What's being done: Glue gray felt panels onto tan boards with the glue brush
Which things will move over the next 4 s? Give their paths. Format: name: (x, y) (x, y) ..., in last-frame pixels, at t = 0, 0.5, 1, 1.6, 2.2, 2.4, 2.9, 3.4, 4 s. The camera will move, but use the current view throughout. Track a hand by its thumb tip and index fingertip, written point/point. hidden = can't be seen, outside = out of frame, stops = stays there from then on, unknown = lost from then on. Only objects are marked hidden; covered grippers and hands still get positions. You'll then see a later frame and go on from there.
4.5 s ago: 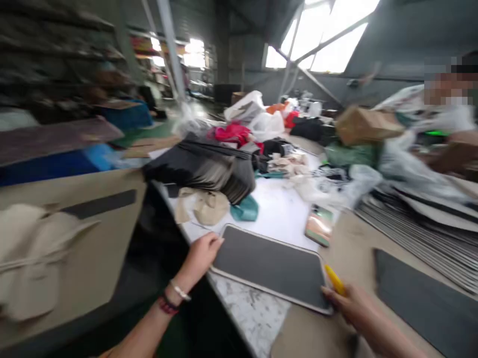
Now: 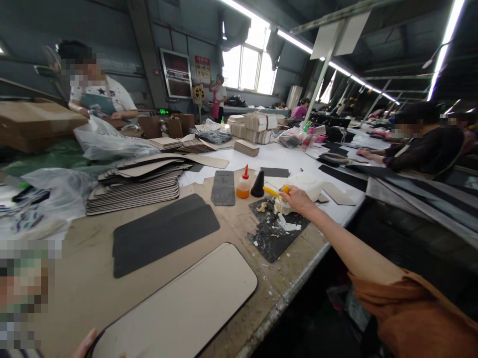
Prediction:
yellow-handled glue brush: (279, 195) (277, 198) (239, 233) (143, 324) (204, 291) outside (251, 279) (204, 304) outside
right hand: (281, 194)/(281, 195) (280, 206)/(278, 206) unknown

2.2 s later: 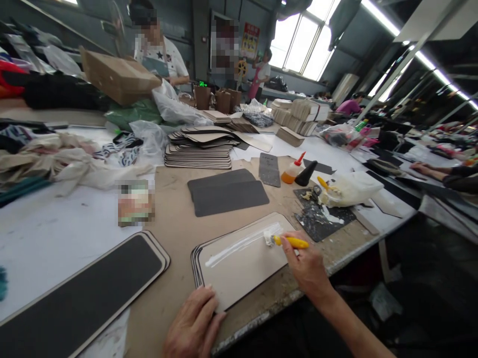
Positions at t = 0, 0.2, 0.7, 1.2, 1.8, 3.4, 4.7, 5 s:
yellow-handled glue brush: (285, 241) (250, 282) (315, 245) (285, 249) (228, 278) (314, 217) (278, 224) (252, 267)
left hand: (217, 315)/(218, 300) (216, 317)/(218, 304) (216, 319)/(217, 305) (212, 321)/(217, 304) (209, 313)/(213, 302) (208, 320)/(210, 302) (210, 308)/(213, 295) (209, 309)/(213, 297)
right hand: (285, 239)/(281, 240) (253, 281)/(244, 281) (319, 242)/(316, 242) (289, 246)/(283, 240) (231, 282)/(220, 278) (319, 214)/(314, 215) (274, 220)/(271, 225) (257, 255)/(253, 261)

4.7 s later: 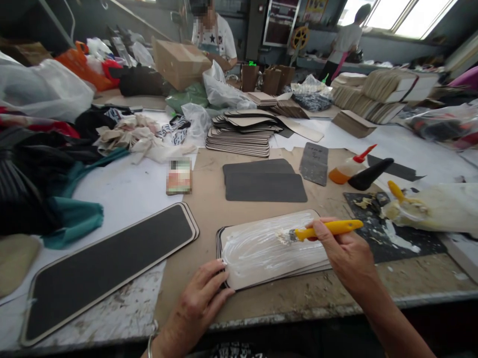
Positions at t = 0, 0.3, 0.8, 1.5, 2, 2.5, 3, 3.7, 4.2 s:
yellow-handled glue brush: (315, 232) (274, 268) (329, 195) (320, 184) (396, 232) (388, 291) (335, 227) stops
gray felt panel: (265, 187) (265, 187) (265, 187) (268, 185) (290, 220) (291, 295) (277, 250) stops
left hand: (226, 290)/(230, 279) (225, 291)/(230, 281) (229, 208)/(224, 201) (235, 183)/(229, 187) (201, 215)/(209, 214) (225, 279)/(212, 258) (233, 252)/(230, 247) (234, 253)/(229, 248) (227, 251)/(225, 247)
right hand: (311, 225)/(306, 230) (282, 258)/(276, 263) (319, 192)/(318, 196) (308, 185)/(310, 186) (365, 211)/(353, 211) (352, 263)/(346, 253) (324, 225)/(320, 219) (323, 225)/(320, 223) (323, 229)/(324, 230)

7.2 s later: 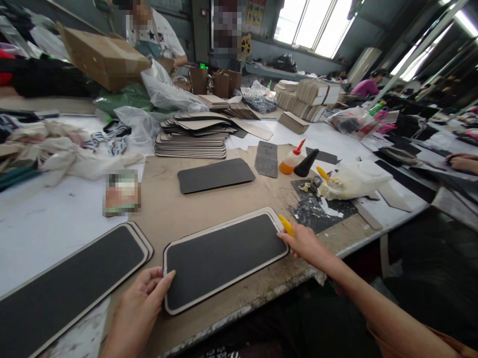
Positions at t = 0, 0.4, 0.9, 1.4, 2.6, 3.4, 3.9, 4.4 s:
yellow-handled glue brush: (291, 232) (292, 229) (295, 231) (301, 237) (186, 226) (134, 227) (183, 212) (238, 195)
gray felt panel: (226, 260) (227, 261) (229, 258) (233, 257) (1, 330) outside outside outside
tan rounded board: (226, 262) (227, 263) (230, 260) (234, 259) (12, 329) outside outside outside
left hand: (179, 270)/(168, 274) (178, 270)/(169, 273) (177, 270)/(169, 274) (172, 273)/(166, 277) outside outside outside (49, 346)/(76, 323)
right hand: (280, 233)/(282, 236) (274, 227)/(284, 236) (275, 229)/(285, 239) (280, 239)/(290, 243) (146, 229)/(172, 228) (119, 243)/(136, 239) unknown

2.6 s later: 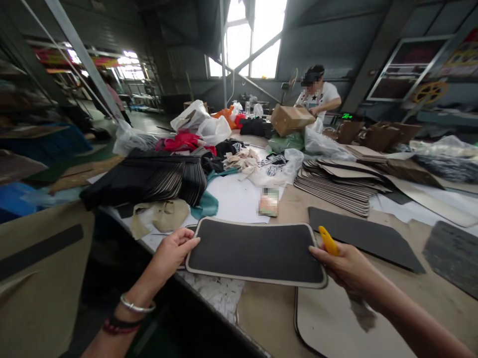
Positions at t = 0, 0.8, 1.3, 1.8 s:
yellow-handled glue brush: (341, 268) (279, 232) (331, 251) (432, 286)
gray felt panel: (255, 251) (222, 239) stops
tan rounded board: (255, 253) (222, 241) stops
left hand: (209, 240)/(201, 242) (182, 234)/(176, 240) (166, 244)/(171, 237) (243, 271)/(246, 269)
right hand: (305, 245)/(320, 258) (266, 236)/(278, 242) unknown

